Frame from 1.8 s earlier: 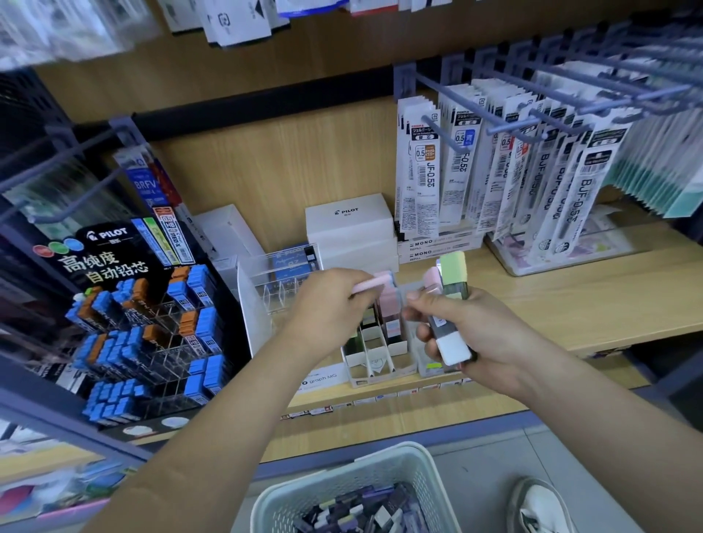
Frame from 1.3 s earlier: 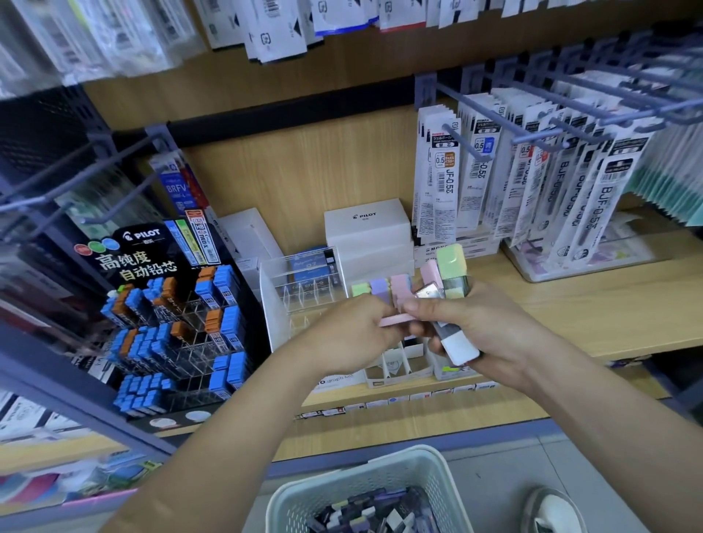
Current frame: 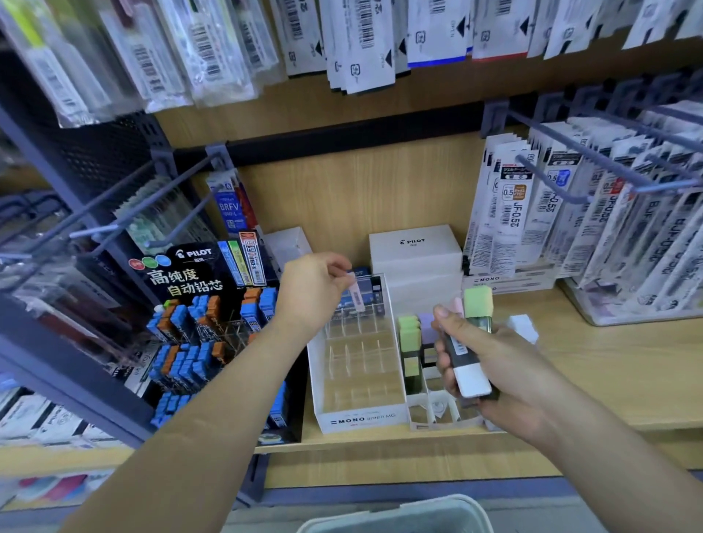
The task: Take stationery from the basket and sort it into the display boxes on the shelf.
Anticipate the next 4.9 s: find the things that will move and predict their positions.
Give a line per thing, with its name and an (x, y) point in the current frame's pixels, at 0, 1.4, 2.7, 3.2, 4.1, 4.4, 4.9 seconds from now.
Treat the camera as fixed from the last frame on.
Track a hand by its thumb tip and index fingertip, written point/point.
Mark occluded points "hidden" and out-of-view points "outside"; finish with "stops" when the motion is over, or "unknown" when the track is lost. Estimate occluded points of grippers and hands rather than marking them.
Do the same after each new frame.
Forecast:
white-capped dark lead case: (465, 358) (419, 320) (532, 346) (532, 358) (538, 363) stops
pink-capped lead case: (457, 308) (489, 342) (662, 346) (656, 363) (641, 365) (627, 374) (581, 340)
green-capped lead case: (479, 313) (504, 324) (689, 335) (675, 351) (670, 356) (648, 362) (633, 364)
left hand: (349, 272)/(349, 266) (415, 347)/(425, 332) (535, 329)/(534, 316) (527, 339)/(526, 350) (538, 341)/(536, 340) (543, 313)/(552, 330) (526, 296)/(526, 285)
right hand: (429, 313)/(429, 330) (451, 309)/(448, 323) (627, 329)/(604, 314) (608, 332)/(603, 334) (607, 329)/(594, 338) (589, 341)/(586, 348) (591, 304)/(563, 343)

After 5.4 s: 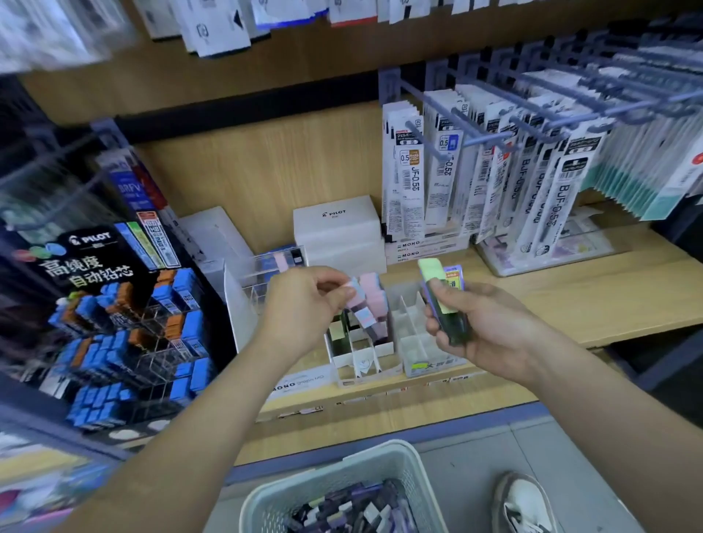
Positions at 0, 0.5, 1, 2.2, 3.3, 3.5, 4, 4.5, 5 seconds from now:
pink-capped lead case: (365, 313) (381, 339) stops
green-capped lead case: (444, 300) (441, 300) (426, 308) (332, 325) (339, 337) stops
purple lead case with yellow label: hidden hidden (433, 292) (411, 297) (380, 303) (371, 300) (360, 277) (394, 286) (395, 299)
purple lead case with yellow label: (454, 279) (453, 283) (450, 295) (427, 281) (417, 295) (412, 296) (485, 276) (497, 280) (475, 292)
left hand: (349, 286)/(349, 279) (378, 315)/(373, 310) (378, 291)/(377, 292) (325, 302)/(323, 292) (340, 276)/(352, 282) (355, 292)/(363, 289) (329, 253)/(343, 247) (394, 262)/(398, 262) (395, 274)/(400, 275)
right hand: (425, 282)/(417, 293) (426, 288)/(426, 299) (416, 305)/(417, 305) (399, 278)/(396, 292) (387, 310)/(388, 309) (381, 324)/(378, 308) (469, 263)/(453, 260) (478, 267)/(460, 263) (462, 280)/(441, 280)

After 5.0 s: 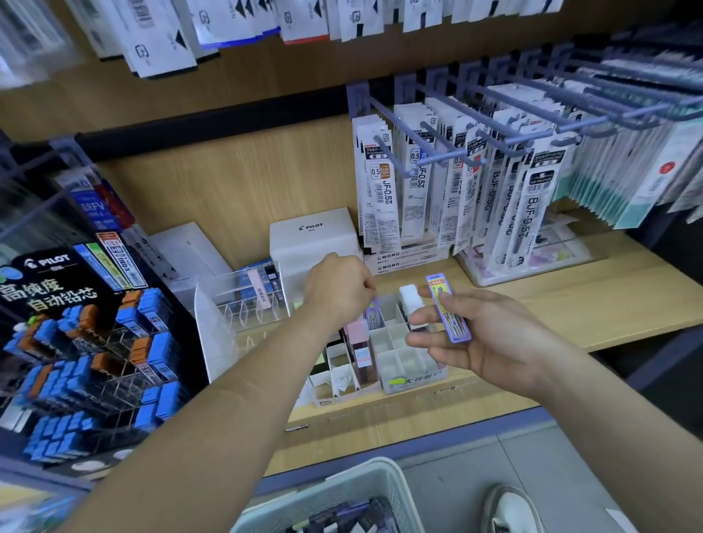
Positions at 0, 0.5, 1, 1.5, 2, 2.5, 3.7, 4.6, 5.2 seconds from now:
purple lead case with yellow label: (448, 308) (421, 313) (374, 291) (373, 311) stops
slim pink lead case: hidden hidden hidden hidden hidden hidden outside (288, 527) (288, 509)
left hand: (372, 288)/(377, 288) (405, 269)/(410, 279) (364, 264)/(373, 257) (377, 290)/(376, 287) (342, 288)/(352, 295) (275, 519)/(293, 524) (306, 531)/outside outside/(306, 485) (267, 518)/(273, 475)
right hand: (434, 295)/(414, 295) (406, 306)/(401, 312) (450, 298)/(439, 293) (450, 302)/(437, 297) (421, 328)/(412, 339) (344, 482)/(341, 496) (351, 529)/(340, 527) (290, 492)/(289, 516) (271, 530)/outside

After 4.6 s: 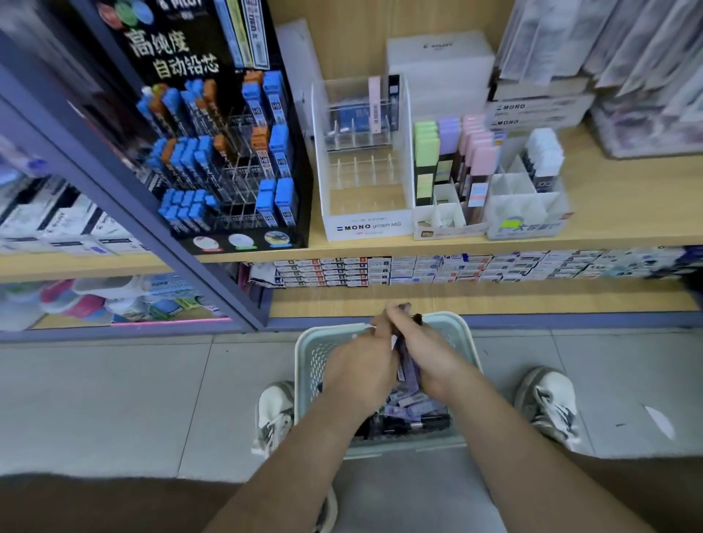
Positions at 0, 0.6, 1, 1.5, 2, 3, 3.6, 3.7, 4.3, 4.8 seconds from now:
slim light blue lead case: hidden (366, 288) (369, 278) (368, 149) (393, 133) (445, 99) (337, 23) (339, 24) (392, 66) (380, 32)
slim black lead case: hidden (437, 298) (496, 269) (499, 180) (531, 147) (493, 138) (387, 51) (384, 53) (397, 99) (403, 84)
slim black lead case: hidden (386, 366) (388, 356) (404, 218) (454, 160) (456, 172) (465, 107) (459, 102) (461, 98) (469, 78)
slim pink lead case: (375, 329) (402, 294) (416, 270) (459, 278) (502, 235) (510, 231) (504, 180) (498, 176) (499, 172) (498, 154)
white-capped dark lead case: hidden (412, 337) (441, 292) (492, 262) (523, 224) (504, 175) (503, 124) (496, 117) (498, 112) (509, 113)
purple lead case with yellow label: (409, 371) (425, 376) (443, 330) (544, 302) (572, 257) (579, 235) (565, 190) (557, 185) (558, 179) (555, 168)
white-capped dark lead case: hidden hidden hidden (523, 319) (547, 269) (562, 242) (545, 200) (539, 193) (540, 186) (534, 179)
left hand: (394, 340)/(390, 305) (391, 289)/(397, 259) (386, 269)/(390, 227) (365, 112)/(370, 86) (404, 65)/(429, 77) (505, 112)/(488, 117) (371, 22)/(367, 37) (372, 26)/(367, 39) (402, 78)/(380, 75) (415, 22)/(402, 50)
right hand: (378, 304)/(368, 329) (384, 307)/(377, 315) (432, 242)/(422, 267) (413, 218)/(430, 253) (451, 184)/(447, 216) (451, 192)/(454, 215) (463, 138)/(463, 164) (454, 134)/(458, 155) (456, 128)/(454, 153) (458, 112)/(453, 132)

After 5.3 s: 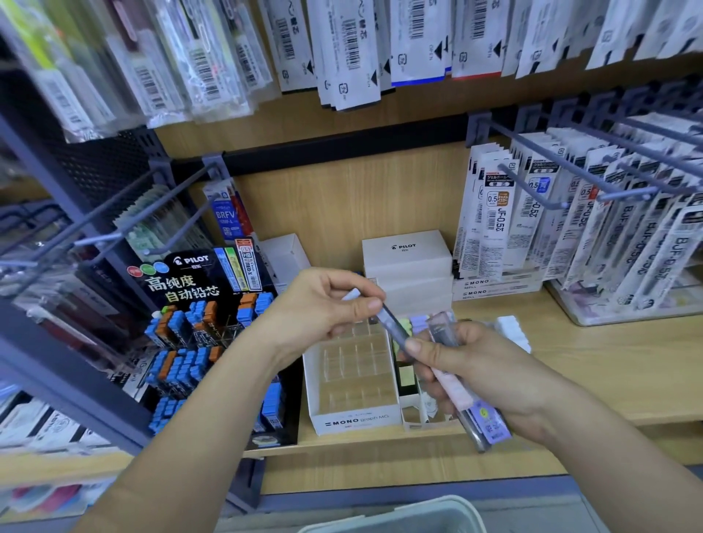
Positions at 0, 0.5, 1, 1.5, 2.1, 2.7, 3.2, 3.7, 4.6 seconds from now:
slim light blue lead case: (350, 296) (341, 273) (360, 287) (350, 270) (381, 319) (385, 348) (372, 364) (322, 371) (331, 305)
slim black lead case: (393, 327) (365, 294) (372, 310) (371, 304) stops
slim pink lead case: (451, 386) (464, 352) (456, 339) (455, 341) (426, 346) (453, 360) (431, 349) (464, 347) (438, 349)
white-capped dark lead case: (448, 343) (483, 345) (475, 340) (472, 340) (433, 325) (436, 326) (438, 327) (479, 362) (459, 359)
purple lead case with yellow label: (489, 421) (489, 388) (488, 388) (482, 390) (456, 417) (479, 411) (476, 421) (498, 402) (479, 403)
white-capped dark lead case: (473, 431) (473, 393) (470, 392) (464, 392) (439, 422) (464, 424) (461, 427) (483, 413) (464, 410)
left hand: (381, 301)/(384, 299) (359, 273)/(361, 272) (370, 289)/(371, 287) (351, 255)/(373, 260) (381, 278)/(392, 269) (385, 337)/(388, 314) (360, 312)/(371, 302) (326, 304)/(319, 329) (335, 282)/(331, 282)
right hand: (400, 345)/(401, 362) (448, 331)/(430, 321) (437, 310)/(425, 311) (433, 314)/(423, 309) (380, 332)/(398, 342) (409, 304)/(416, 339) (387, 336)/(403, 351) (436, 317)/(429, 331) (415, 328)/(401, 334)

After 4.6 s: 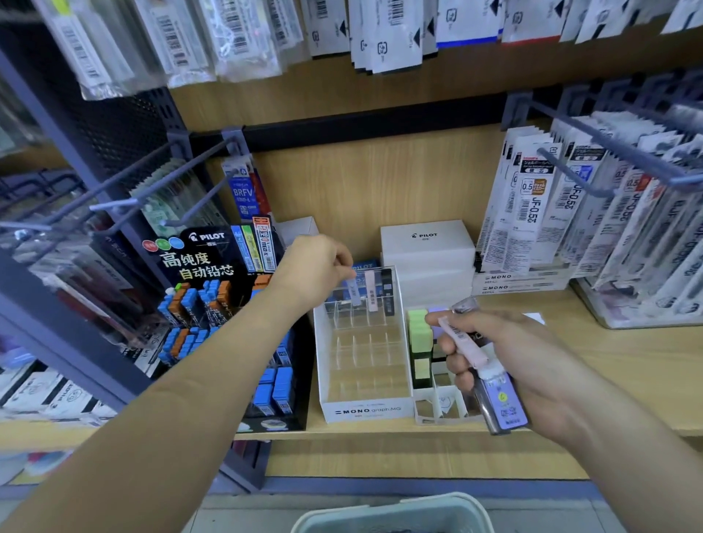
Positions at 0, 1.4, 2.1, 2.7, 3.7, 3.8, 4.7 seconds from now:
slim pink lead case: (462, 342) (424, 338) (355, 268) (371, 292) stops
white-capped dark lead case: (483, 354) (466, 335) (482, 328) (480, 324) (468, 314) (459, 317) (560, 351)
purple lead case with yellow label: (504, 401) (485, 396) (491, 385) (493, 385) (495, 397) (500, 402) outside
white-capped dark lead case: (487, 408) (463, 393) (469, 375) (469, 370) (483, 413) (485, 411) (668, 356)
left hand: (352, 267)/(348, 268) (358, 261)/(360, 263) (338, 255)/(348, 256) (370, 272)/(370, 268) (478, 351)/(460, 299) (458, 338)/(456, 292) (550, 319)/(555, 306)
right hand: (438, 319)/(421, 325) (425, 312)/(413, 312) (458, 303)/(432, 301) (456, 299)/(430, 292) (468, 272)/(431, 270) (465, 274)/(426, 298) (668, 331)/(663, 315)

